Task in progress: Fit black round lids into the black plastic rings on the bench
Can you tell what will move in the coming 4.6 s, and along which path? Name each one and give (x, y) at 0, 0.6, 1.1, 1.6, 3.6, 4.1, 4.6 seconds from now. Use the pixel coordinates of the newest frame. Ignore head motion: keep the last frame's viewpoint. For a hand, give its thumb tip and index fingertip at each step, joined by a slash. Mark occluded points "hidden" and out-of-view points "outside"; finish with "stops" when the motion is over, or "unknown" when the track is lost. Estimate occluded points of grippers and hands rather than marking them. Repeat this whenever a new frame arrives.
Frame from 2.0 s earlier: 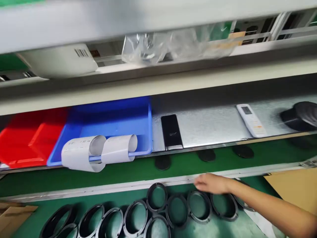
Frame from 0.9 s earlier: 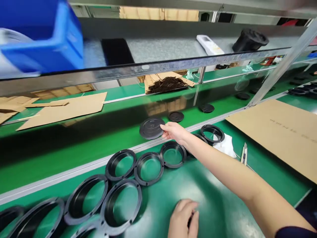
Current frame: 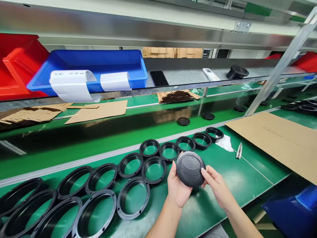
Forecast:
black round louvered lid: (190, 169) (189, 166) (191, 169) (192, 167) (219, 131) stops
black round louvered lid: (183, 121) (183, 121) (183, 121) (183, 121) (183, 121) (175, 123) (186, 138)
right hand: (201, 170)/(203, 177) (195, 166)/(187, 161) (196, 162)/(189, 166) (203, 160)/(191, 157) (216, 121)/(219, 114) (180, 120)/(182, 123) (194, 135)/(198, 139)

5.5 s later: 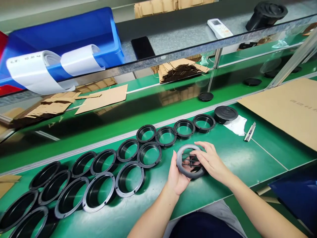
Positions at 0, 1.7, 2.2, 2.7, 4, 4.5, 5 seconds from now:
black round louvered lid: (191, 161) (202, 118) stops
black round louvered lid: (206, 97) (206, 97) (199, 97) (191, 119) (192, 168) (189, 167) (182, 128)
right hand: (198, 156)/(191, 154) (196, 115)/(198, 102) (202, 95)/(205, 96) (200, 120)/(206, 125) (198, 160)/(190, 161) (193, 192)/(183, 156) (181, 138)/(179, 121)

